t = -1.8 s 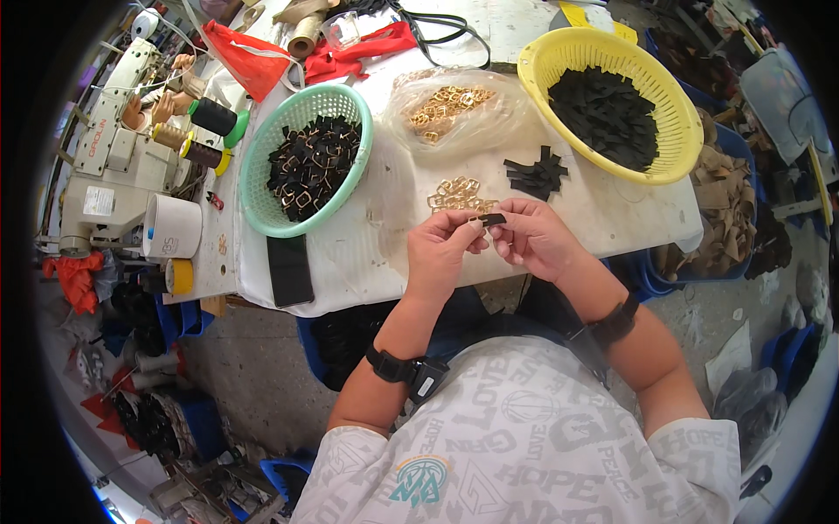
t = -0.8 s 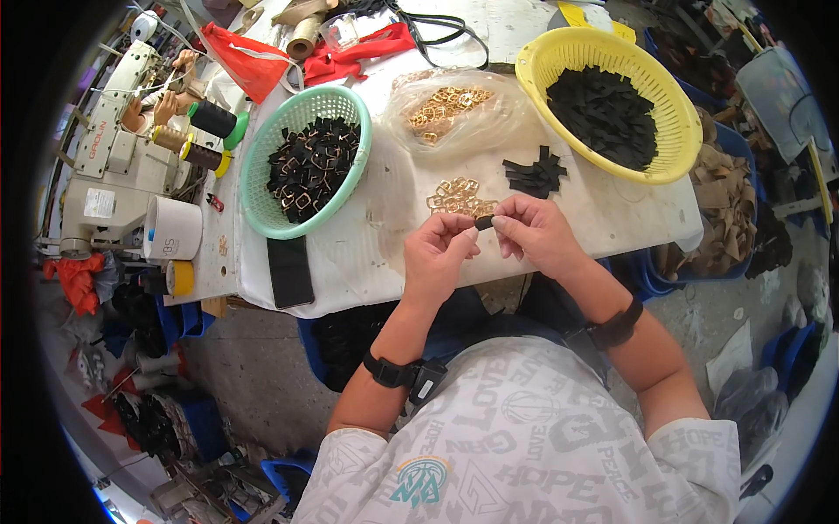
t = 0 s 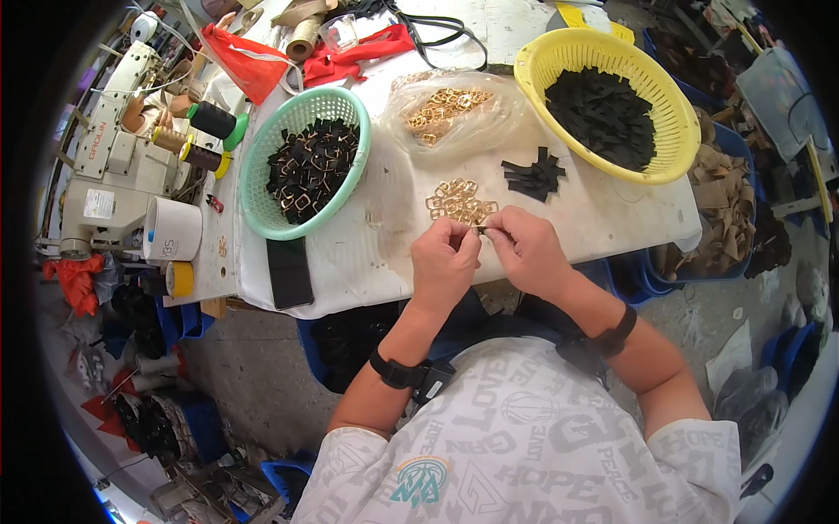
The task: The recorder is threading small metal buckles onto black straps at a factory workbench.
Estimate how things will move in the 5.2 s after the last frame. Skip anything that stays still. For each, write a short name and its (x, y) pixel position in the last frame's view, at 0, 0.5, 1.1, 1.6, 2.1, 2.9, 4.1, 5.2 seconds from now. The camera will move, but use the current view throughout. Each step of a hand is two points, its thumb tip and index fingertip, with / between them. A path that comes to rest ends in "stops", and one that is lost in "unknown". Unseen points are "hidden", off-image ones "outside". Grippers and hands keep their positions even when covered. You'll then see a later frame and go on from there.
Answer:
black fabric strap: (481, 229) (483, 228) (483, 240) (480, 239) (483, 239) (486, 232) (487, 234) (497, 245)
gold metal buckle: (476, 229) (479, 231) (478, 243) (476, 240) (481, 241) (480, 232) (485, 233) (496, 245)
left hand: (474, 230)/(472, 235) (469, 235)/(480, 224) (474, 242)/(479, 236) (474, 241)/(477, 236) (480, 248)/(483, 245) (483, 241)/(483, 244) (486, 243)/(487, 247) (482, 255)/(488, 251)
right hand: (494, 232)/(495, 227) (496, 224)/(494, 229) (493, 234)/(493, 238) (494, 237)/(492, 232) (498, 242)/(500, 235) (481, 249)/(480, 234) (487, 242)/(487, 231) (491, 256)/(497, 241)

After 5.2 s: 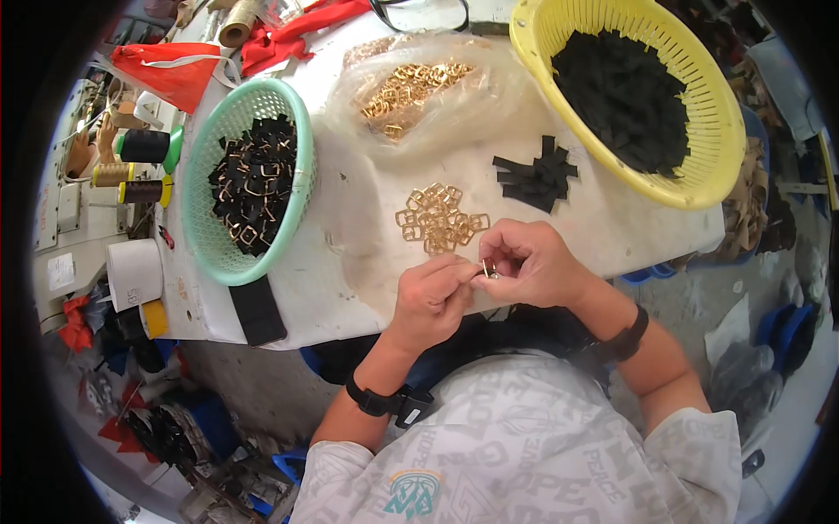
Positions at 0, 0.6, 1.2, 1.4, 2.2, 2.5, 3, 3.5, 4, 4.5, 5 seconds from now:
black fabric strap: (489, 269) (479, 255) hidden hidden hidden hidden hidden hidden hidden hidden hidden
gold metal buckle: (488, 269) (478, 253) (494, 229) (494, 224) hidden hidden hidden hidden hidden hidden hidden
gold metal buckle: hidden hidden hidden hidden hidden hidden hidden (419, 205) (461, 234) (470, 266) (464, 277)
left hand: (471, 279)/(478, 276) (471, 265)/(474, 268) (485, 248)/(480, 247) (487, 239)/(486, 236) (246, 178)/(245, 173) (214, 173)/(214, 173) (414, 195)/(404, 185) (410, 208)/(412, 190) (451, 243)/(451, 217) (446, 277)/(458, 293) (441, 288)/(464, 304)
right hand: (482, 286)/(490, 265) (487, 246)/(490, 248) (502, 220)/(509, 227) (499, 221)/(509, 227) (483, 225)/(486, 232) (532, 206)/(532, 211) (545, 191)/(549, 204) (513, 215)/(517, 217) (482, 234)/(476, 236) (494, 254)/(486, 266) (486, 283)/(480, 282)

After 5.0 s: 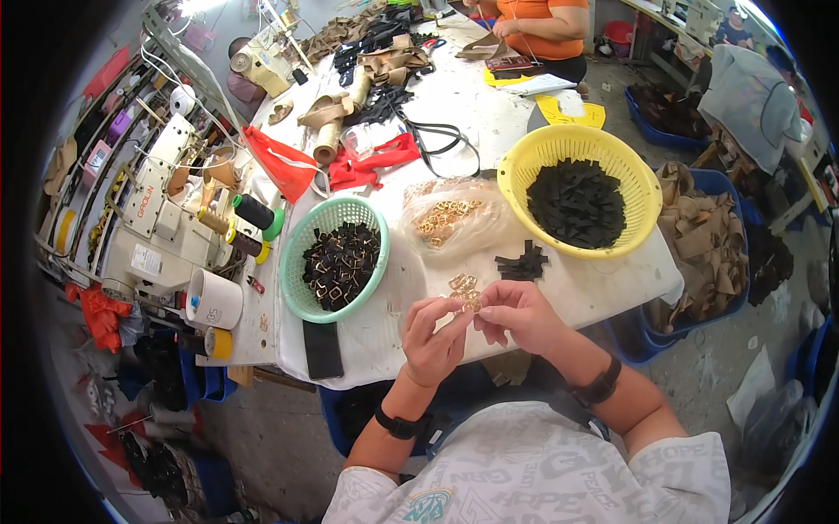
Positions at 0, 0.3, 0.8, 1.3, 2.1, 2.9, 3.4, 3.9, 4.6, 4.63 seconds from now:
left hand: (460, 315)/(470, 312) (457, 313)/(458, 307) (461, 307)/(466, 305) (468, 309)/(472, 304) (473, 311)/(475, 310) (474, 311)/(473, 316) (477, 311)/(478, 315) (465, 305)/(470, 309) (472, 306)/(475, 308) (472, 306)/(476, 308)
right hand: (484, 310)/(481, 311) (485, 306)/(483, 308) (480, 307)/(481, 309) (480, 310)/(481, 317) (486, 306)/(485, 319) (488, 307)/(489, 306) (486, 312)/(488, 310) (523, 267)/(519, 265) (510, 297)/(513, 295) (510, 297)/(513, 294)

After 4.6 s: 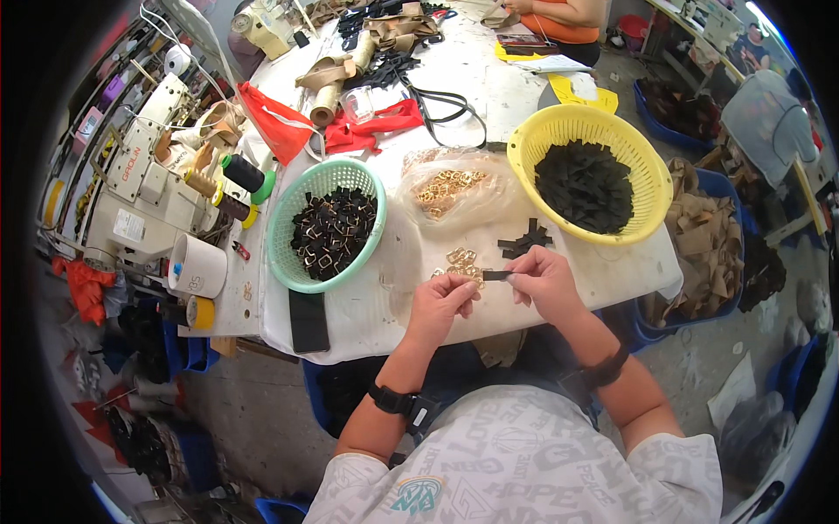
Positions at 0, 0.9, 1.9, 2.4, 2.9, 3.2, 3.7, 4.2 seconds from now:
gold metal buckle: (477, 278) (494, 295) (485, 285) (483, 284) stops
black fabric strap: (496, 276) (499, 293) (489, 286) stops
right hand: (512, 276)/(515, 273) (500, 287)/(499, 285) (495, 283)/(495, 286) (498, 280)/(490, 284) stops

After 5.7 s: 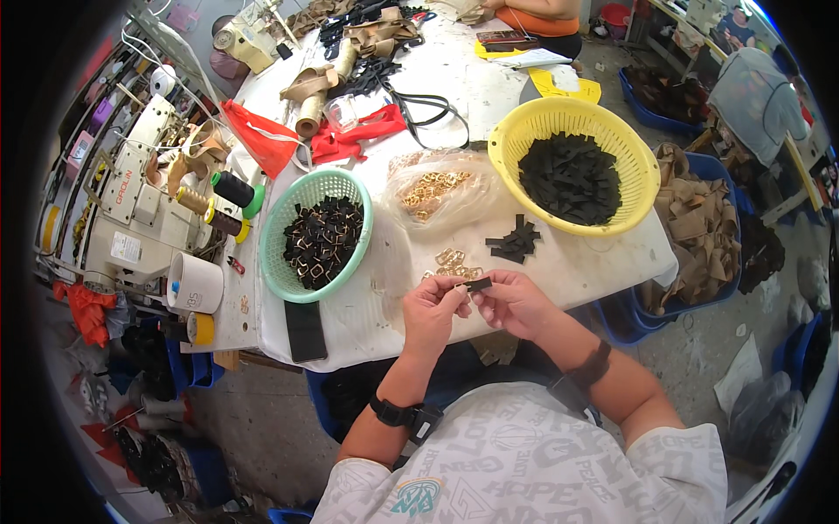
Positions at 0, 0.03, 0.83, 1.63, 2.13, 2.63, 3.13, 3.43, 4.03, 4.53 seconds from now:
gold metal buckle: (465, 286) (465, 286) (463, 286) (463, 296) (464, 291) (464, 293) (468, 287) (465, 295) (462, 303) (464, 303)
black fabric strap: (478, 284) (478, 284) (471, 285) (468, 296) (470, 289) (469, 293) (473, 286) (469, 294) stops
left hand: (462, 286)/(463, 281) (462, 287)/(464, 282) (452, 291)/(453, 283) (462, 297)/(459, 300) (459, 295)/(462, 293) (461, 294)/(461, 296) (452, 293)/(458, 283) (456, 297)/(462, 290) (462, 300)/(465, 300) (463, 302)/(466, 298)
right hand: (485, 278)/(479, 286) (484, 279)/(479, 287) (483, 282)/(479, 287) (480, 293)/(479, 294) (482, 289)/(479, 292) (481, 295)/(480, 295) (483, 286)/(483, 290) (479, 289)/(477, 295) stops

